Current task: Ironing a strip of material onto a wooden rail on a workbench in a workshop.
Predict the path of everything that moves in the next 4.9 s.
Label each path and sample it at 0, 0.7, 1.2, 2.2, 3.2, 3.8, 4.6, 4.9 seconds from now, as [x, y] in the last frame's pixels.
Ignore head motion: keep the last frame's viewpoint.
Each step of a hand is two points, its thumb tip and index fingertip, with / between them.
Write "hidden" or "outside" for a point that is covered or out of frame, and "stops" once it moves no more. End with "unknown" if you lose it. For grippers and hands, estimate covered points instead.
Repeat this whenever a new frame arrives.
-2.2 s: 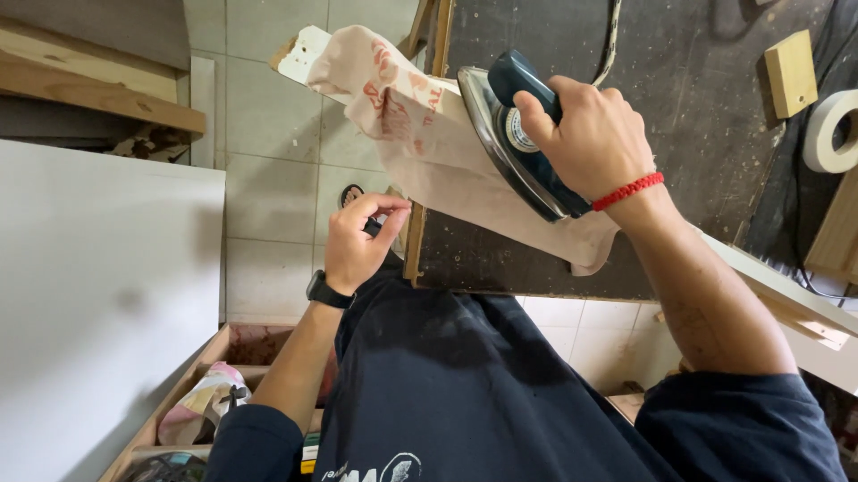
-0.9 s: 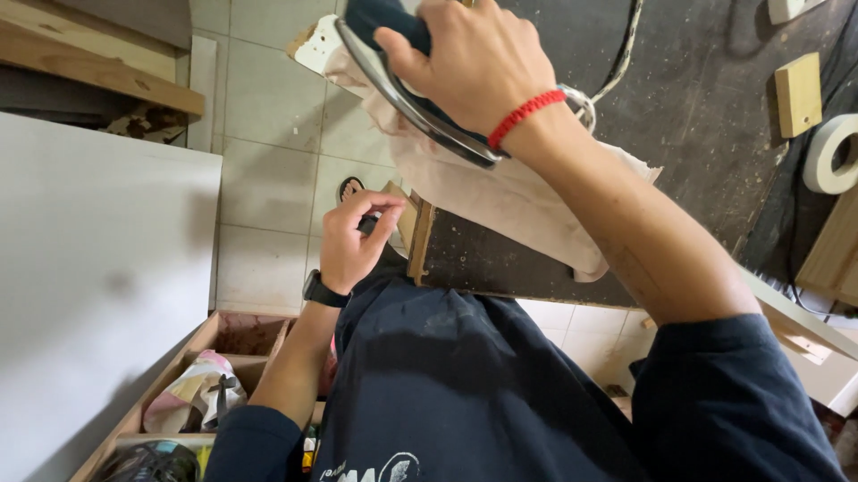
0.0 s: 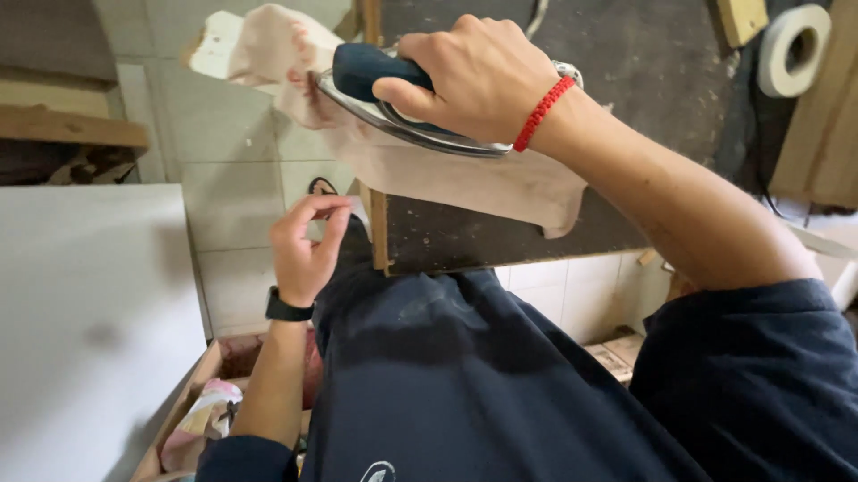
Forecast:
steel clothes iron with dark blue handle: [422, 102] [575, 144] [603, 158] [540, 149] [338, 80] [307, 64] [476, 119] [544, 135]
left hand: [343, 208]/[349, 207] [378, 204]/[383, 205] [391, 210]/[393, 211] [376, 210]/[380, 208] [305, 218]/[313, 214] [299, 217]/[305, 213] [343, 212]/[347, 212] [362, 210]/[367, 211]
right hand: [385, 83]/[438, 82] [565, 151]/[594, 143] [601, 164]/[626, 157] [531, 146]/[558, 133] [288, 41]/[358, 55] [252, 25]/[309, 17] [465, 99]/[504, 103] [544, 127]/[571, 127]

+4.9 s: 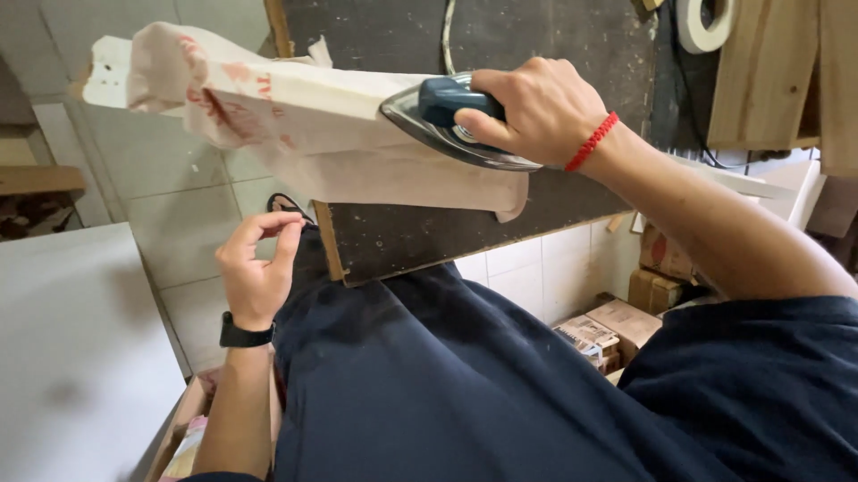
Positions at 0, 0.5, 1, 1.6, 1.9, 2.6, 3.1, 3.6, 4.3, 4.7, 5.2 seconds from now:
steel clothes iron with dark blue handle: [465, 119] [530, 134] [531, 134] [486, 133] [440, 129] [278, 110] hidden hidden [453, 126] [504, 137] [532, 141]
left hand: [292, 222]/[299, 223] [318, 218]/[323, 218] [320, 221]/[326, 219] [303, 226]/[308, 225] [289, 228]/[295, 227] [245, 245]/[254, 239] [239, 244]/[247, 238] [247, 239]/[258, 236] [286, 231]/[293, 232] [304, 231]/[310, 232] [306, 238]/[312, 237]
right hand: [462, 112]/[492, 107] [529, 135]/[553, 126] [531, 134]/[555, 127] [483, 129]/[506, 113] [434, 122]/[466, 109] [239, 79]/[310, 83] unknown

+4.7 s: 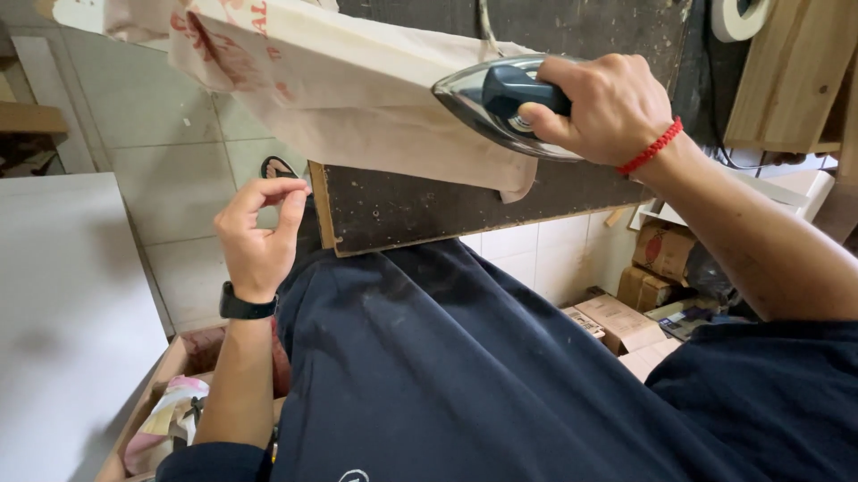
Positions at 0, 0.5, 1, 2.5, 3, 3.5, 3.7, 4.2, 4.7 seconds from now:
steel clothes iron with dark blue handle: [523, 106] [552, 114] [517, 109] [171, 6] [373, 67] [525, 105] [548, 111] [546, 115] [456, 96]
left hand: [298, 189]/[304, 190] [299, 197]/[306, 196] [291, 194]/[298, 193] [224, 200]/[233, 195] [274, 183]/[283, 185] [329, 171]/[335, 173] [339, 165]/[342, 167] [336, 169]/[338, 169] [316, 168]/[322, 167]
right hand: [529, 104]/[559, 96] [558, 112]/[580, 103] [528, 100]/[549, 95] outside [343, 51]/[404, 45] [525, 106]/[552, 97] [546, 121]/[569, 106] [547, 122]/[570, 104] [451, 96]/[483, 74]

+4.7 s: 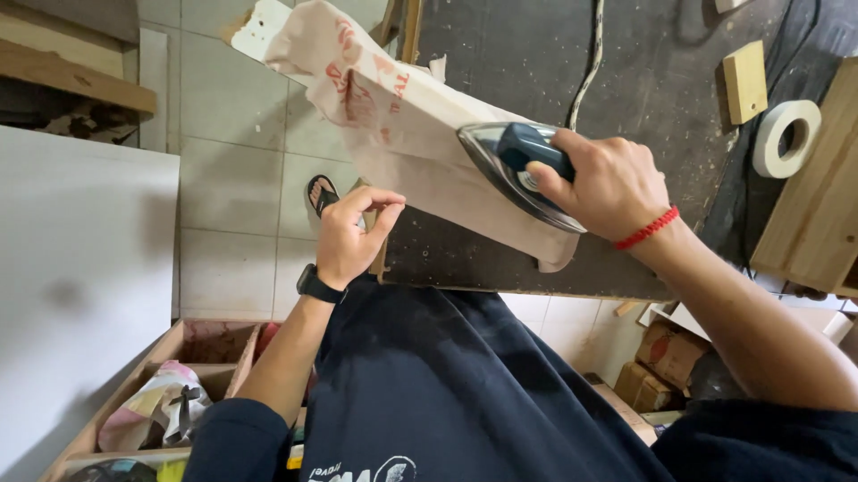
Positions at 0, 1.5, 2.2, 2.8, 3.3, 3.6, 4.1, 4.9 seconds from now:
steel clothes iron with dark blue handle: [534, 171] [373, 76] [521, 155] [608, 201] [612, 203] [577, 188] [466, 137] [336, 47]
left hand: [399, 202]/[404, 203] [350, 207]/[358, 205] [399, 203]/[402, 206] [424, 207]/[426, 210] [429, 212]/[431, 211] [419, 209]/[422, 208] [370, 199]/[374, 199] [330, 192]/[338, 191]
right hand: [531, 171]/[559, 159] [330, 28]/[392, 41] [517, 149]/[548, 151] [611, 205]/[626, 199] [615, 210]/[632, 201] [578, 188]/[598, 181] [449, 129]/[482, 124] outside/[356, 19]

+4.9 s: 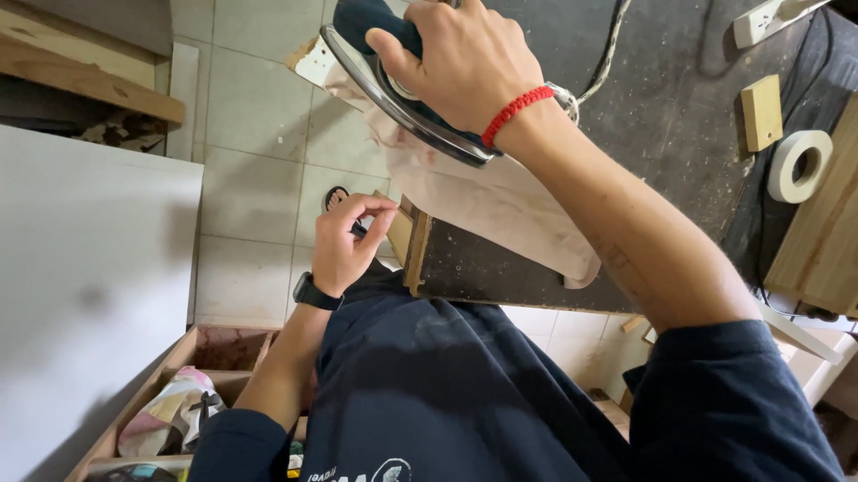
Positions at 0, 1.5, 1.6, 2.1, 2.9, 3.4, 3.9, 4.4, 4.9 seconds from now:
steel clothes iron with dark blue handle: [416, 83] [629, 207] [644, 217] [643, 225] [499, 153] [427, 102] [480, 131] [576, 178] [652, 226]
left hand: [391, 211]/[396, 210] [464, 226]/[465, 228] [467, 227]/[468, 229] [470, 228]/[473, 228] [409, 230]/[414, 230] [391, 229]/[394, 226] [408, 230]/[410, 228] [447, 229]/[447, 229] [479, 224]/[480, 227]
right hand: [380, 33]/[433, 58] [636, 204]/[651, 207] [648, 214]/[663, 217] [643, 229]/[662, 223] [492, 128]/[531, 140] [394, 63]/[442, 72] [458, 105]/[502, 116] [575, 166]/[607, 174] [654, 226]/[670, 221]

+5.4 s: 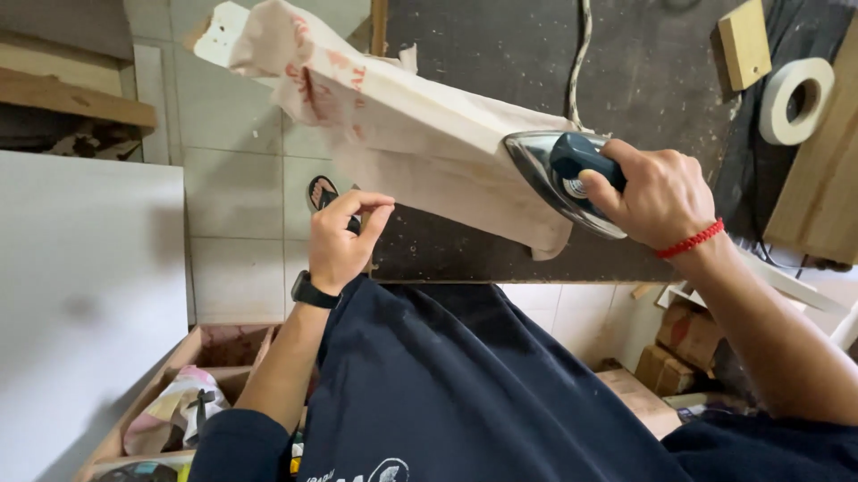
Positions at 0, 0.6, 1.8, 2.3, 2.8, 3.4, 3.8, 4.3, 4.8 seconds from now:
steel clothes iron with dark blue handle: [583, 178] [465, 145] [349, 80] [510, 141] [585, 174] [583, 185] [497, 157] [336, 86] [370, 99]
left hand: [390, 204]/[393, 203] [353, 200]/[357, 200] [313, 207]/[321, 204] [368, 205]/[372, 208] [404, 208]/[407, 210] [413, 216]/[415, 215] [377, 210]/[381, 211] [310, 207]/[318, 206] [304, 177]/[290, 157]
right hand: [584, 178]/[609, 170] [459, 140]/[498, 128] [301, 49]/[368, 56] [496, 136]/[527, 127] [580, 176]/[603, 167] [580, 190]/[608, 180] [493, 153]/[529, 141] [288, 56]/[352, 61] [334, 74]/[392, 80]

